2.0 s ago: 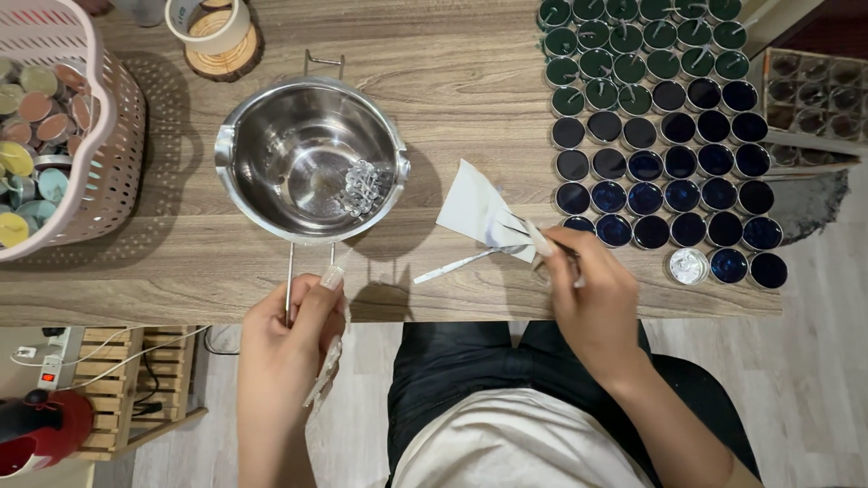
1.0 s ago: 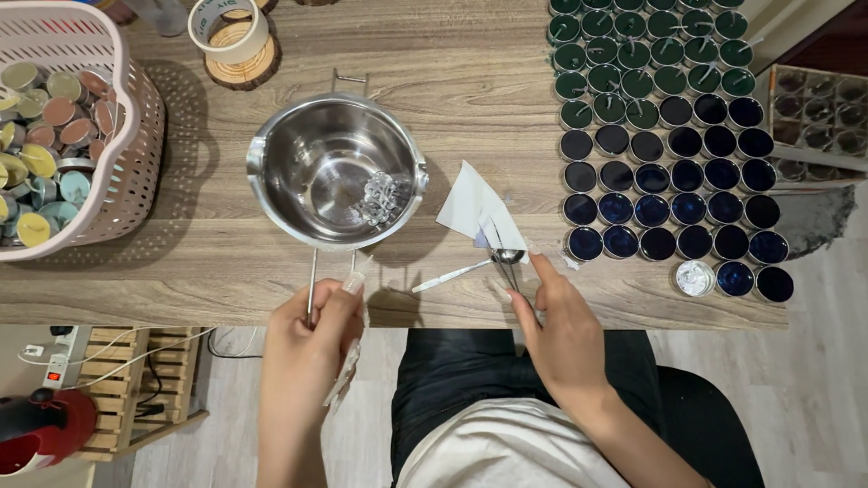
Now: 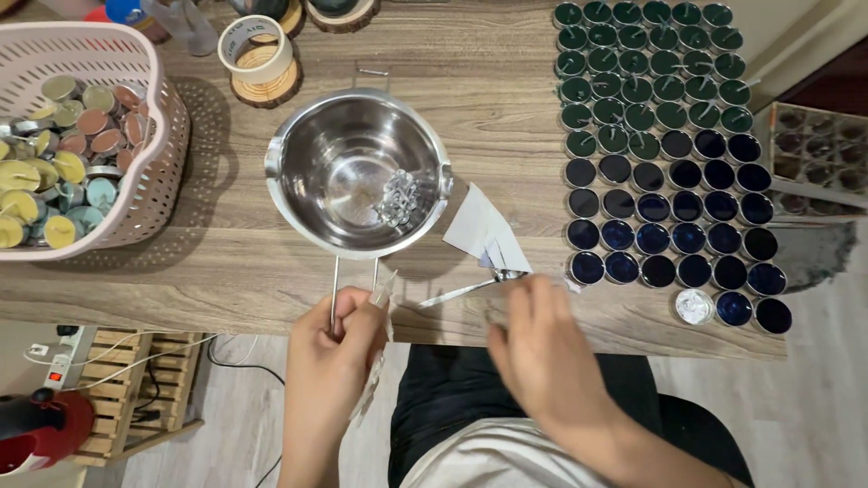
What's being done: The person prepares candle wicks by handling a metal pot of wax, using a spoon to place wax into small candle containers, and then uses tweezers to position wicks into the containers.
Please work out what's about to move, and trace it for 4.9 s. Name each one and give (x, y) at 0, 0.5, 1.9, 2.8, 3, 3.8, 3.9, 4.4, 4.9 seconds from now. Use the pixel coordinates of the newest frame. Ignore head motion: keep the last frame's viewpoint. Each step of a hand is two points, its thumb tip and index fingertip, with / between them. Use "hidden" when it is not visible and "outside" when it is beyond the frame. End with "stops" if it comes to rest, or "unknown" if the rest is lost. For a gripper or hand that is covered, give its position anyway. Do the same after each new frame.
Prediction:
steel melting pot with wire handle: (358, 172) (355, 186) (328, 186) (350, 180) stops
black tweezers: (500, 268) (527, 281) hidden (645, 42) (605, 112) (600, 112) (605, 107) (530, 312) (561, 315)
white stained paper tissue: (484, 232) (484, 232) (492, 221) (550, 156) (555, 220) (516, 207) (508, 201) (559, 173) (522, 203)
small metal spoon: (472, 287) (472, 287) (472, 287) (472, 287) (472, 287) (472, 287) (472, 287) (483, 283) (493, 286)
left hand: (378, 305)/(385, 324) (369, 308)/(380, 330) (348, 282)/(357, 307) (343, 247)/(282, 185) (469, 250)/(493, 217) (501, 203)/(489, 189) (493, 195)/(476, 165) (536, 163)/(542, 144) (509, 200)/(521, 153)
right hand: (493, 332)/(499, 296) (540, 304)/(546, 288) (499, 207)/(488, 159) (619, 88)/(592, 74) (601, 154)/(557, 148) (566, 137)/(526, 110) (560, 135)/(515, 106) (443, 346)/(440, 286) (473, 341)/(475, 282)

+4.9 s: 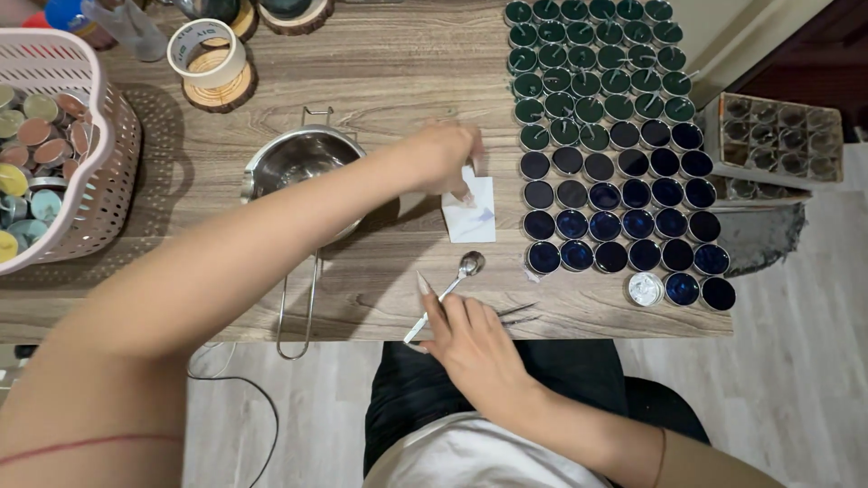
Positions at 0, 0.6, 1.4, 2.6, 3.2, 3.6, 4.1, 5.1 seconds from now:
steel melting pot with wire handle: (306, 183) (306, 183) (306, 183) (307, 195) (465, 182) (531, 173) (528, 178) (466, 172)
black tweezers: (513, 316) (529, 315) (556, 310) (641, 183) (661, 189) (647, 171) (707, 143) (715, 152)
white stained paper tissue: (471, 209) (509, 222) stops
small metal spoon: (446, 291) (446, 329) (470, 297) (499, 281) stops
candle wick with metal tab: hidden hidden hidden hidden hidden hidden (573, 156) (632, 152)
left hand: (461, 205)/(472, 159) (422, 256)/(448, 210) (407, 261)/(443, 216) (314, 282)/(332, 300) (451, 317)/(448, 338) (503, 307)/(496, 318) (501, 308)/(493, 320) (454, 293)/(452, 308)
right hand: (429, 347)/(427, 288) (467, 367)/(441, 333) (468, 353)/(453, 318) (638, 201)/(622, 149) (725, 157)/(655, 172) (645, 175)/(643, 159) (707, 136)/(698, 135) (719, 141)/(713, 148)

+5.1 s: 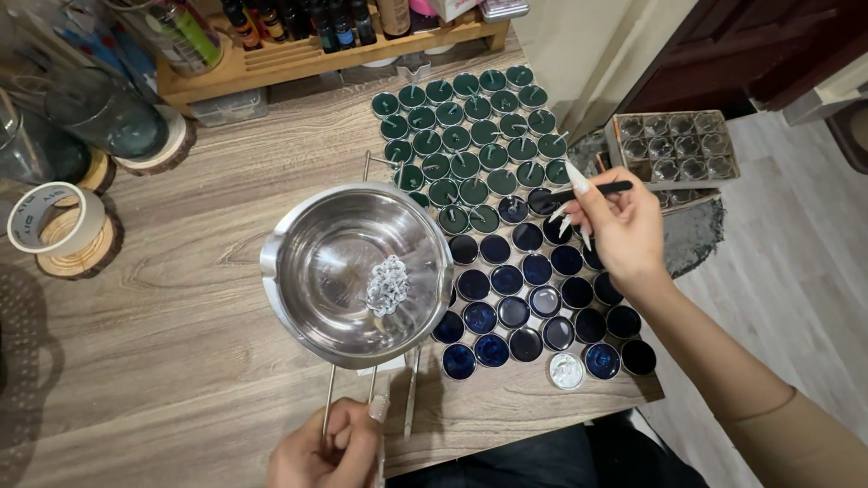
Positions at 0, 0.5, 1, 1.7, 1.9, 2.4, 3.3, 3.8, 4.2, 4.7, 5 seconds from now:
steel melting pot with wire handle: (358, 274) (373, 270) (374, 273) (365, 282) (366, 284) (369, 282) (409, 274) (416, 280) (424, 268) (431, 252) (411, 246)
black tweezers: (583, 194) (593, 182) (574, 186) (554, 200) (558, 189) (563, 187) (477, 264) (504, 235) (568, 199) (629, 167) (611, 179)
candle wick with metal tab: hidden hidden hidden hidden hidden hidden hidden (432, 269) (469, 244) (536, 194) (543, 197)
left hand: (374, 411)/(377, 428) (381, 410)/(386, 430) (381, 414)/(389, 433) (375, 418)/(382, 442) (376, 418)/(383, 441) (382, 415)/(386, 440) (406, 414)/(410, 433) (414, 422)/(416, 438) (419, 404)/(423, 425) (428, 380)/(432, 399) (415, 369)/(417, 389)
right hand: (582, 183)/(581, 190) (593, 178)/(595, 178) (571, 184)/(575, 179) (546, 199)/(550, 192) (551, 191)/(559, 191) (555, 180)/(562, 188) (468, 267)/(469, 258) (506, 235)/(510, 238) (572, 184)/(571, 194) (635, 152)/(639, 158) (614, 166)/(615, 176)

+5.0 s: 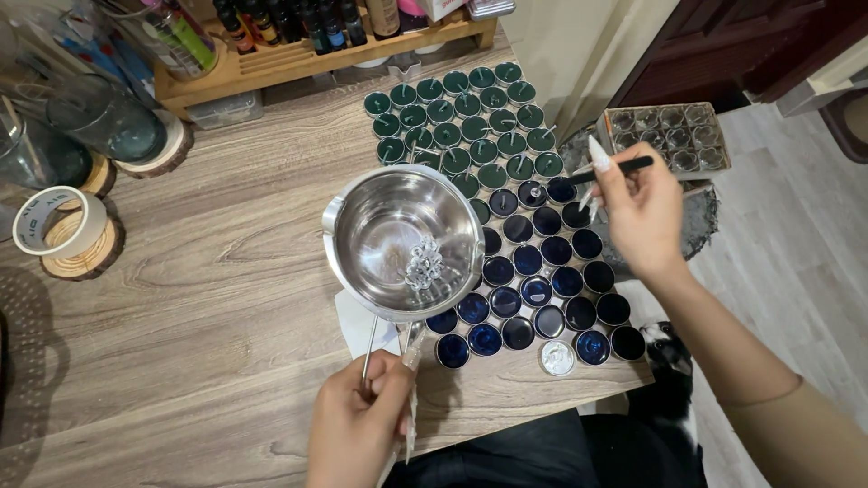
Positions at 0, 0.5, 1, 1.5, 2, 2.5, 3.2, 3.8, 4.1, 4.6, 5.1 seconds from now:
steel melting pot with wire handle: (404, 243) (409, 243) (412, 247) (423, 250) (433, 248) (396, 236) (404, 247) (433, 252) (431, 258) (392, 254) (327, 251)
black tweezers: (601, 174) (588, 180) (591, 183) (498, 231) (584, 178) (628, 174) (626, 160) (500, 233) (478, 237) (585, 186) (531, 221)
candle wick with metal tab: hidden hidden hidden (446, 262) (485, 211) (565, 187) (546, 192) stops
candle wick with metal tab: hidden hidden hidden hidden hidden hidden hidden hidden (439, 262) (490, 210) (478, 242)
left hand: (409, 364)/(412, 384) (410, 369)/(415, 385) (410, 376)/(418, 389) (425, 383)/(430, 401) (432, 379)/(436, 399) (404, 357)/(407, 387) (410, 365)/(416, 388) (430, 382)/(434, 400) (429, 387)/(432, 408) (397, 383)/(406, 392) (350, 382)/(359, 401)
right hand: (604, 160)/(605, 170) (583, 175)/(589, 180) (592, 169)/(591, 173) (493, 225)/(499, 231) (575, 174)/(572, 184) (632, 164)/(635, 173) (628, 145)/(630, 155) (492, 231)/(497, 226) (471, 233)/(479, 231) (580, 180)/(580, 182) (530, 216)/(533, 224)

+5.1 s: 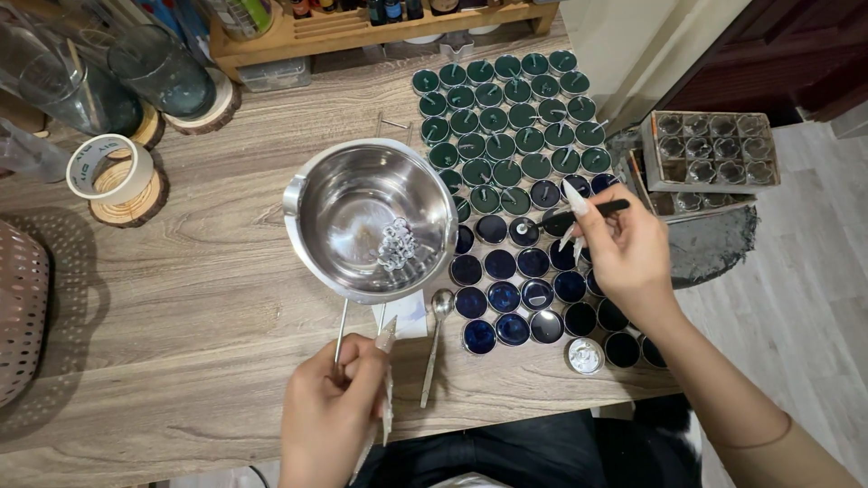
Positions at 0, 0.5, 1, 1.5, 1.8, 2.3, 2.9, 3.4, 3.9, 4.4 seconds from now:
steel melting pot with wire handle: (372, 220) (376, 221) (411, 232) (424, 238) (422, 237) (400, 239) (351, 234) stops
black tweezers: (582, 214) (584, 214) (509, 226) (477, 233) (491, 221) (563, 180) (550, 203) (548, 203) stops
candle wick with metal tab: hidden hidden hidden hidden (432, 248) (473, 212) (494, 225) stops
left hand: (381, 352)/(388, 372) (385, 351)/(391, 376) (407, 365)/(411, 385) (422, 370)/(424, 392) (422, 370)/(424, 391) (400, 366)/(403, 391) (365, 355)/(374, 379) (366, 357)/(375, 381) (364, 356)/(374, 383) (363, 359)/(371, 386)
right hand: (582, 208)/(583, 217) (579, 208)/(586, 213) (515, 220)/(506, 210) (473, 238)/(471, 229) (485, 219)/(492, 218) (561, 166)/(561, 174) (547, 191)/(553, 203) (544, 194)/(551, 200) (541, 194)/(552, 200) (536, 197)/(548, 202)

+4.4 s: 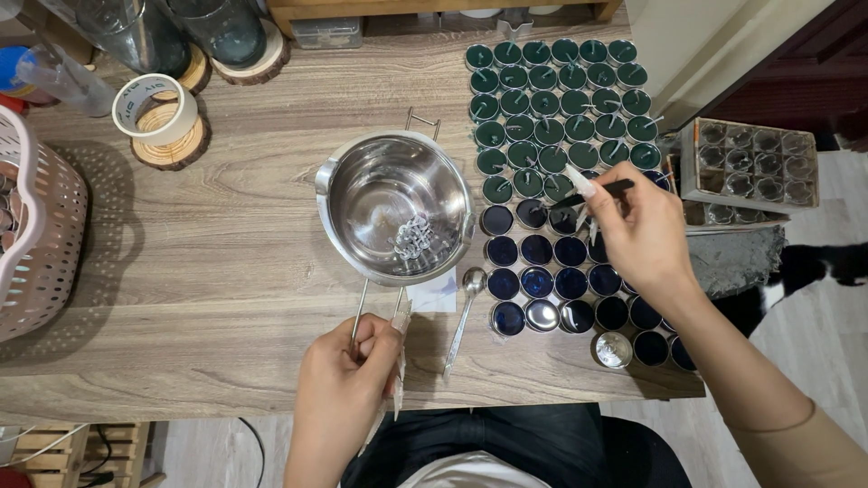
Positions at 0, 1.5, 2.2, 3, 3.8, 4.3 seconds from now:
steel melting pot with wire handle: (396, 207) (384, 206) (383, 205) (388, 205) (433, 213) (442, 214)
black tweezers: (590, 195) (583, 188) (565, 222) (594, 199) (520, 221) (503, 206)
left hand: (395, 328)/(399, 357) (389, 321)/(391, 357) (388, 327)/(393, 357) (388, 327)/(395, 355) (418, 343)/(419, 366) (429, 346)/(430, 372)
right hand: (586, 188)/(595, 195) (581, 186)/(582, 183) (562, 223)/(561, 217) (592, 195)/(596, 200) (522, 220)/(520, 212) (498, 201)/(507, 202)

